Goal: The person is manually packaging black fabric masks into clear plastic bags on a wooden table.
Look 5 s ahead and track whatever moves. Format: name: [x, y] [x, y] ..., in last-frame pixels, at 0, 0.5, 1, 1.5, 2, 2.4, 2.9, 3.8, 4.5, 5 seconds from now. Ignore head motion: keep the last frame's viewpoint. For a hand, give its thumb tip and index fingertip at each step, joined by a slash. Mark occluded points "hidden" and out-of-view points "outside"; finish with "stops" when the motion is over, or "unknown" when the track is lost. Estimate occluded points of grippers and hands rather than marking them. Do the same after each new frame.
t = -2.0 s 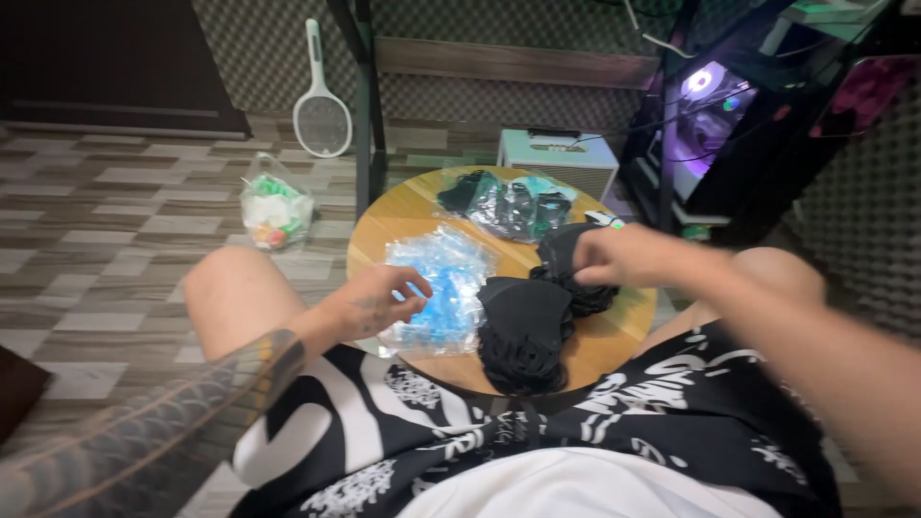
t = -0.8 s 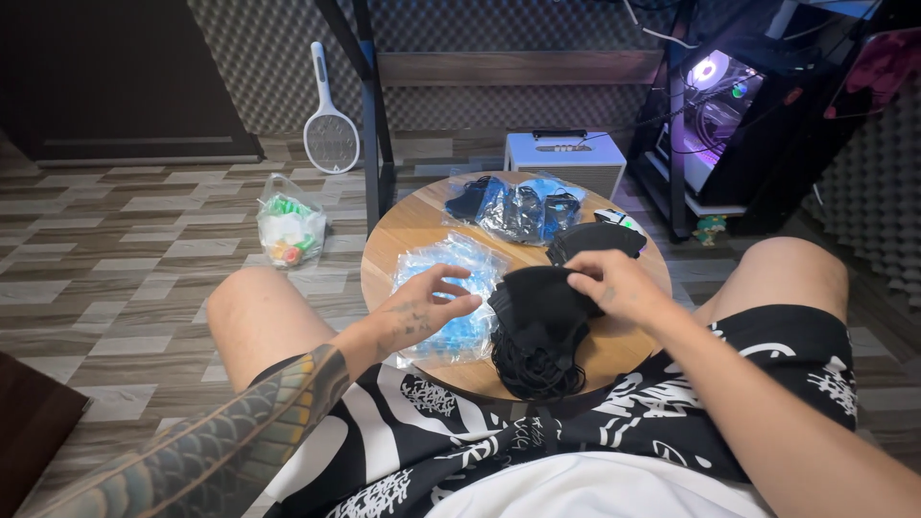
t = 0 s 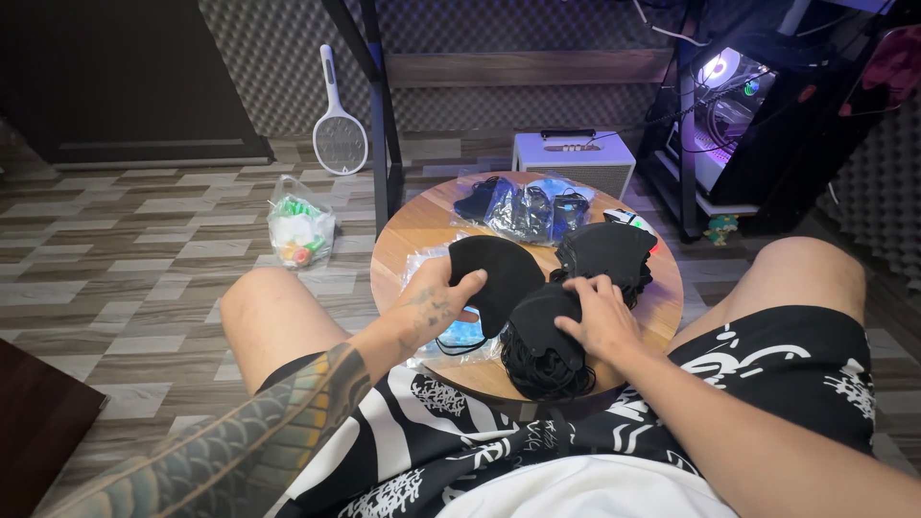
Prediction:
black fabric mask stack: [495, 273] [484, 271] [480, 279] [471, 260] [513, 272] [515, 270] [504, 272] [487, 274] [447, 255] [497, 269]
black fabric mask: [547, 317] [547, 317] [549, 315] [517, 297] [516, 275] hidden hidden hidden hidden hidden
black fabric mask: hidden hidden hidden hidden hidden hidden [551, 319] [551, 311] [516, 267] [504, 264]
left hand: [490, 269]/[492, 274] [478, 267]/[479, 267] [470, 275]/[468, 265] [459, 259]/[460, 259] [506, 261]/[507, 248] [501, 251]/[510, 257] [499, 269]/[504, 281] [479, 270]/[486, 279] [455, 260]/[454, 267] [508, 252]/[507, 276]
right hand: [558, 324]/[566, 290] [569, 318]/[581, 302] [580, 299]/[578, 295] [552, 269]/[545, 265] [552, 268]/[555, 254] [542, 264]/[538, 248] [564, 281]/[567, 274] [587, 313]/[599, 303] [559, 261]/[566, 248] [535, 266]/[537, 267]

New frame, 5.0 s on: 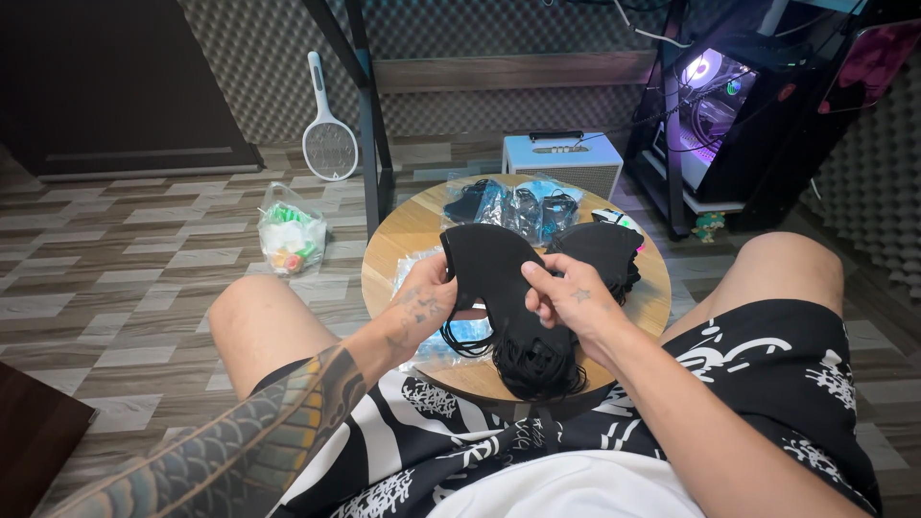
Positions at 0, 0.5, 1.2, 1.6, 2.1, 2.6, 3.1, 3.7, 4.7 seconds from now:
black fabric mask stack: [486, 269] [497, 268] [512, 272] [505, 269] [482, 276] [485, 278] [469, 270] [480, 270] [516, 262]
black fabric mask: hidden hidden hidden hidden [538, 316] [538, 316] [548, 290] [495, 270] hidden
left hand: [496, 253]/[496, 276] [480, 246]/[495, 267] [468, 225]/[482, 217] [490, 251]/[492, 263] [474, 262]/[478, 271] [479, 263]/[484, 270] [455, 253]/[458, 265] [474, 250]/[477, 270] [495, 221]/[504, 236]
right hand: [524, 266]/[527, 266] [539, 251]/[530, 271] [545, 249]/[523, 241] [557, 226]/[529, 229] [554, 317]/[569, 286] [565, 315]/[577, 291] [579, 278]/[588, 273] [530, 261]/[533, 255] [547, 231]/[532, 228]

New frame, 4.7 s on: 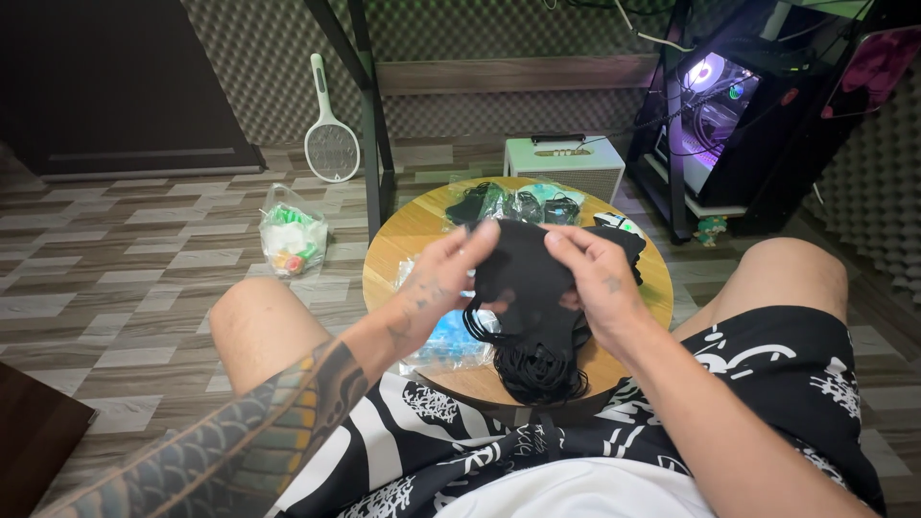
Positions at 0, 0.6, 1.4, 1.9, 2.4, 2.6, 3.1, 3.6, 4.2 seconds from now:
black fabric mask stack: [518, 266] [519, 269] [481, 298] [478, 296] [471, 295] [467, 291] [450, 281] [484, 275] [500, 277]
black fabric mask: hidden hidden [544, 317] [544, 317] [548, 311] [558, 295] [529, 255] [496, 276] hidden
left hand: [498, 225]/[507, 240] [476, 209]/[502, 220] [479, 285]/[481, 290] [474, 281]/[478, 286] [464, 284]/[465, 287] [460, 275]/[463, 279] [444, 263]/[446, 275] [485, 255]/[489, 265] [486, 248]/[498, 263]
right hand: [550, 235]/[534, 232] [549, 242]/[534, 227] [571, 315]/[577, 301] [574, 326]/[586, 303] [585, 305]/[596, 301] [594, 293]/[604, 290] [572, 260]/[574, 254] [535, 273]/[537, 266] [546, 267]/[532, 279]

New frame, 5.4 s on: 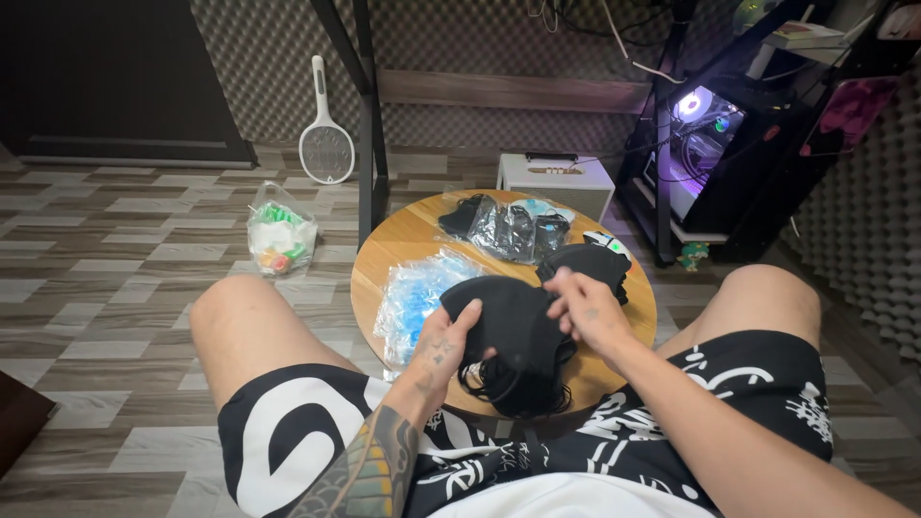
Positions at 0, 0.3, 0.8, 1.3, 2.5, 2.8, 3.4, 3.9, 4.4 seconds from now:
black fabric mask stack: [497, 314] [482, 315] [470, 308] [465, 304] [501, 320] [508, 323] [481, 318] stops
black fabric mask: hidden [532, 330] [532, 330] [557, 286] hidden hidden hidden hidden hidden
left hand: [481, 297]/[481, 299] [466, 310]/[461, 306] [457, 304]/[449, 295] [447, 299]/[441, 293] [479, 287]/[481, 280] [463, 279]/[481, 280] [462, 305]/[463, 309] stops
right hand: [560, 270]/[548, 287] [542, 337]/[556, 305] [549, 333]/[562, 314] [591, 280]/[594, 275] [525, 289]/[516, 281] [531, 294]/[520, 288] [541, 306]/[541, 299] [544, 344]/[560, 318] [548, 325]/[560, 317]

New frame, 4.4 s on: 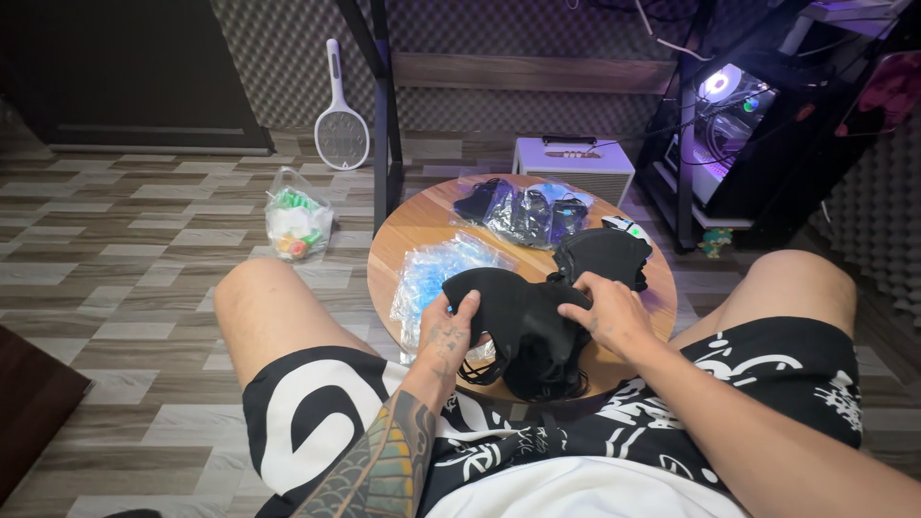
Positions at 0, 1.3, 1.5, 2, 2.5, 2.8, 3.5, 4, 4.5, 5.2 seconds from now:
black fabric mask stack: [497, 304] [516, 305] [517, 305] [522, 311] [523, 310] [495, 295] [488, 291] [485, 287] [481, 292] [517, 301]
black fabric mask: [554, 311] [522, 301] hidden hidden hidden hidden hidden hidden hidden hidden
black fabric mask: hidden hidden hidden hidden hidden hidden [549, 316] [556, 303] [517, 285] [521, 299]
left hand: [474, 289]/[473, 292] [483, 259]/[502, 284] [497, 278]/[506, 286] [475, 270]/[491, 265] [518, 299]/[518, 300] [479, 289]/[479, 295] [471, 286]/[471, 290] [468, 284]/[467, 290] [480, 283]/[477, 291] [503, 263]/[488, 270]
right hand: [564, 312]/[576, 303] [552, 280]/[558, 280] [545, 268]/[544, 265] [549, 282]/[536, 280] [542, 273]/[533, 270] [555, 286]/[561, 286] [567, 332]/[584, 312] [581, 303]/[588, 293] [547, 278]/[554, 264] [550, 294]/[559, 285]

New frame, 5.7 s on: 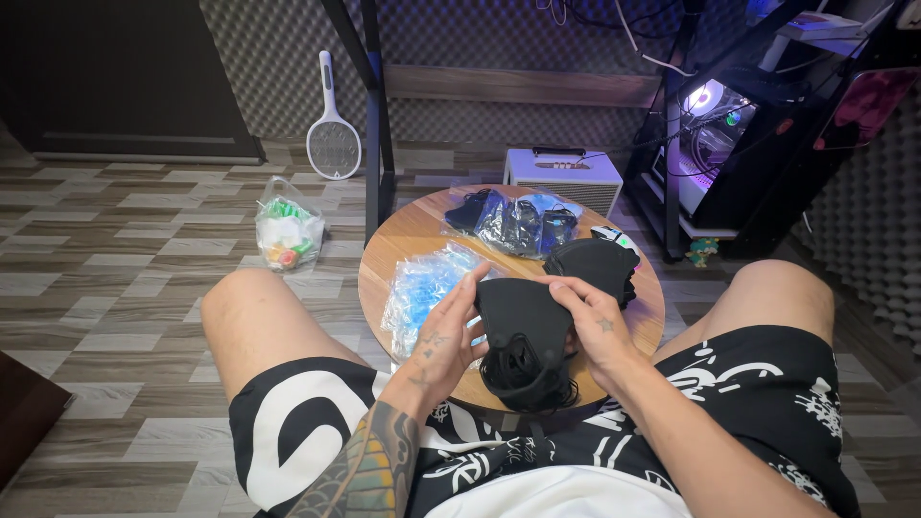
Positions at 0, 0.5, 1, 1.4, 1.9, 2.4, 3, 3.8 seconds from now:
black fabric mask stack: [522, 318] [518, 321] [490, 312] [493, 312] [486, 310] [477, 306] [495, 311] [515, 310]
black fabric mask: hidden hidden hidden [546, 323] [544, 313] [563, 238] [506, 307] hidden
left hand: [473, 275]/[489, 269] [512, 298]/[507, 297] [485, 301]/[482, 301] [486, 301]/[482, 300] [481, 301]/[477, 302] [462, 295]/[453, 296] [492, 293]/[486, 284] [481, 275]/[476, 261]
right hand: [553, 287]/[538, 278] [544, 288]/[532, 280] [545, 317]/[559, 295] [549, 335]/[569, 304] [577, 307]/[579, 299] [605, 237]/[600, 231] [545, 299]/[547, 289] [524, 294]/[534, 292]

